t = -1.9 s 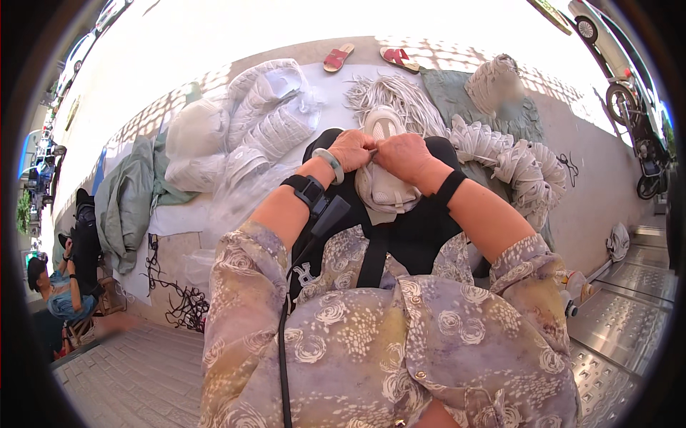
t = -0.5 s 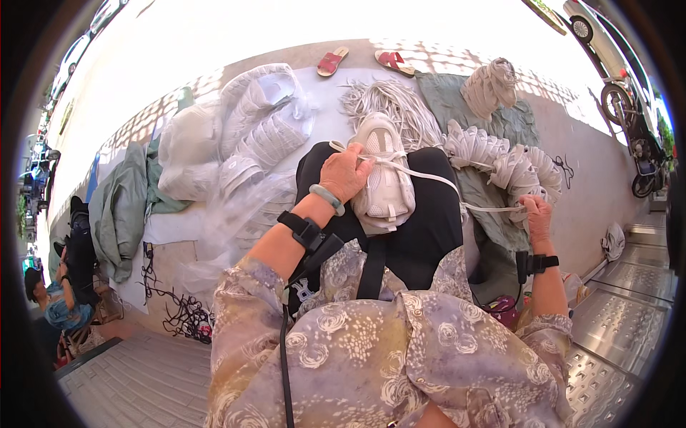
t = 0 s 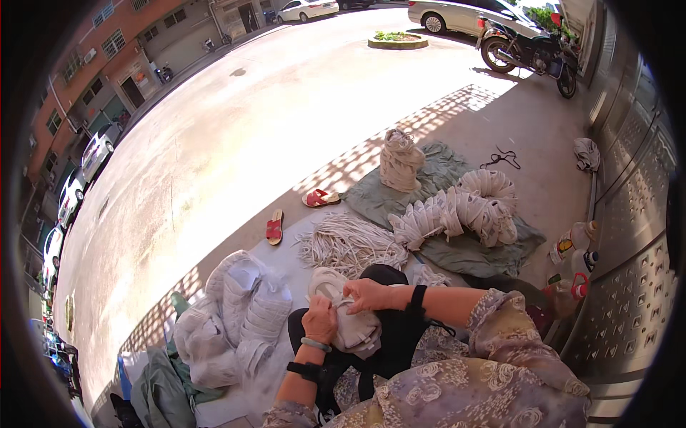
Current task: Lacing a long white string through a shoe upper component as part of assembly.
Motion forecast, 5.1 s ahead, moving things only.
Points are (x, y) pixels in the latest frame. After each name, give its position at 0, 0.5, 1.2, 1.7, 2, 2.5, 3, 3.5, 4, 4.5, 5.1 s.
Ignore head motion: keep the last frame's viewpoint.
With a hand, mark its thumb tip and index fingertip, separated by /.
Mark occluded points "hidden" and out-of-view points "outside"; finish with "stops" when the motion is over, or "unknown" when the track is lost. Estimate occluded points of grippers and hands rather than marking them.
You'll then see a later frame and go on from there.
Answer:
long white shoelace: (343, 304) (342, 297) (352, 314) (372, 316) (385, 321) (400, 285) (355, 296) (355, 297) (401, 281) (395, 306) (390, 303)
left hand: (333, 308)/(329, 305) (332, 305)/(332, 299) (322, 308)/(320, 293) (322, 304)/(315, 297) (342, 299)/(309, 283) (351, 300)/(313, 279) (352, 296)/(317, 278) (351, 296)/(319, 276) (348, 298)/(321, 278) (348, 300)/(318, 280) (354, 298)/(353, 297)
right hand: (348, 310)/(350, 299) (352, 305)/(350, 298) (410, 319)/(412, 312) (435, 320)/(438, 313) (360, 315)/(354, 291) (361, 303)/(351, 289) (362, 295)/(360, 289) (365, 297)/(361, 292) (363, 304)/(359, 297) (361, 296)/(360, 294) (363, 291)/(362, 291)

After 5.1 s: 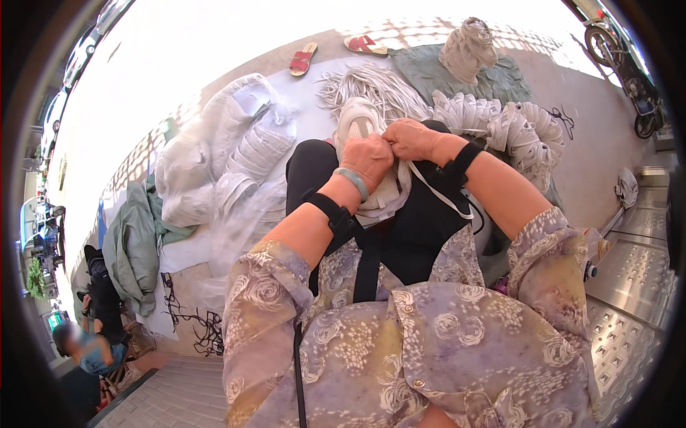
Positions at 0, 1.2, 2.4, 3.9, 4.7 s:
long white shoelace: (418, 177) (329, 163) (369, 137) (436, 188) (368, 181)
left hand: (380, 153)/(378, 150) (78, 239)/(86, 248) (371, 144)/(362, 131) (409, 225)/(409, 221) (418, 223)/(414, 225)
right hand: (392, 149)/(390, 149) (402, 158)/(399, 158) (378, 137)/(365, 138) (565, 87)/(560, 86) (363, 149)/(363, 146)

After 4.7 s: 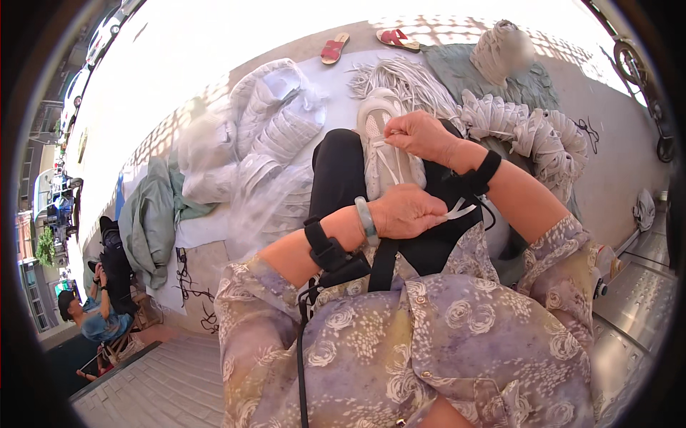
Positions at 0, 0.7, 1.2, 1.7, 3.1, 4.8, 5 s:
long white shoelace: (394, 171) (396, 174) (396, 166) (395, 167) (417, 166) (395, 139) (394, 138)
left hand: (440, 217)/(436, 219) (439, 222)/(431, 222) (449, 212)/(443, 214) (448, 210)/(446, 211) (462, 250)/(454, 245) (369, 144)/(368, 138) (353, 150)/(354, 149)
right hand: (391, 140)/(391, 137) (377, 139)/(381, 136) (381, 136)/(385, 129) (373, 140)/(376, 140) (409, 168)/(408, 166) (426, 138)/(420, 126) (447, 142)/(440, 136)

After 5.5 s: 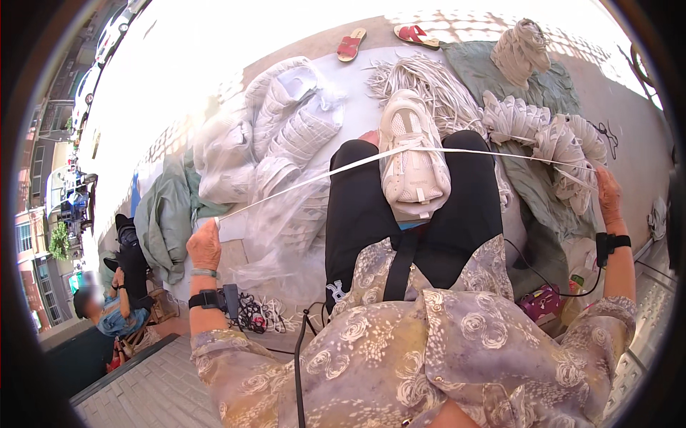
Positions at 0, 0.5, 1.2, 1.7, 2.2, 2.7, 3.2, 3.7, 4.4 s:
left hand: (216, 224)/(215, 223) (156, 243)/(157, 249) (395, 144)/(395, 154) (418, 170)/(416, 173) (421, 159)/(424, 161) (415, 155)/(419, 156) (374, 141)/(371, 139) (376, 141)/(377, 148) (385, 145)/(387, 147)
right hand: (600, 175)/(599, 165) (656, 188)/(659, 191) (430, 132)/(422, 135) (438, 128)/(436, 133) (436, 135)/(436, 133) (435, 138)/(436, 134) (429, 138)/(428, 128) (425, 137)/(430, 132) (426, 142)/(426, 137)

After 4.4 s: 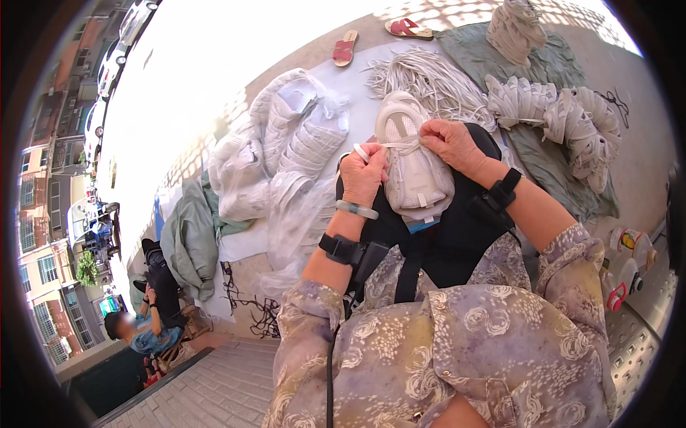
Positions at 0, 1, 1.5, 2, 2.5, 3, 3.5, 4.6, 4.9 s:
long white shoelace: (400, 143) (404, 145) (397, 145) (385, 148) (388, 149) (409, 137) (401, 144) (396, 145) (407, 145)
left hand: (383, 150)/(386, 152) (393, 153)/(390, 146) (407, 172)/(380, 154) (391, 169)/(386, 158) (381, 165)/(392, 154) (386, 158)/(391, 147) (477, 235)/(470, 207) (483, 246)/(476, 230) (412, 179)/(413, 181)
right hand: (424, 140)/(424, 135) (423, 139)/(423, 134) (424, 136)/(424, 139) (400, 163)/(399, 156) (395, 160)/(397, 158) (440, 120)/(450, 126) (426, 104)/(431, 109) (412, 131)/(414, 139) (427, 148)/(432, 158)

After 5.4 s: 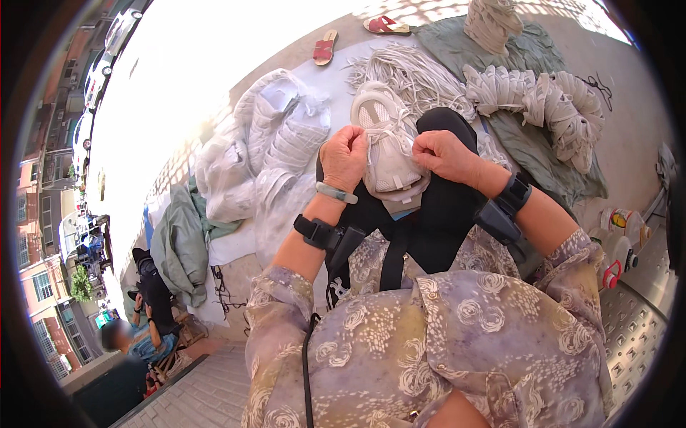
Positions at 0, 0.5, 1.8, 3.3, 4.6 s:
long white shoelace: (386, 131) (431, 157) (402, 121) (411, 133) (385, 134)
left hand: (364, 136)/(363, 134) (390, 131)/(395, 127) (395, 134)/(396, 124) (398, 136)/(394, 130) (364, 159)/(357, 149)
right hand: (416, 156)/(421, 156) (519, 187)/(526, 188) (405, 150)/(401, 125) (421, 143)/(414, 129) (409, 125)/(410, 128)

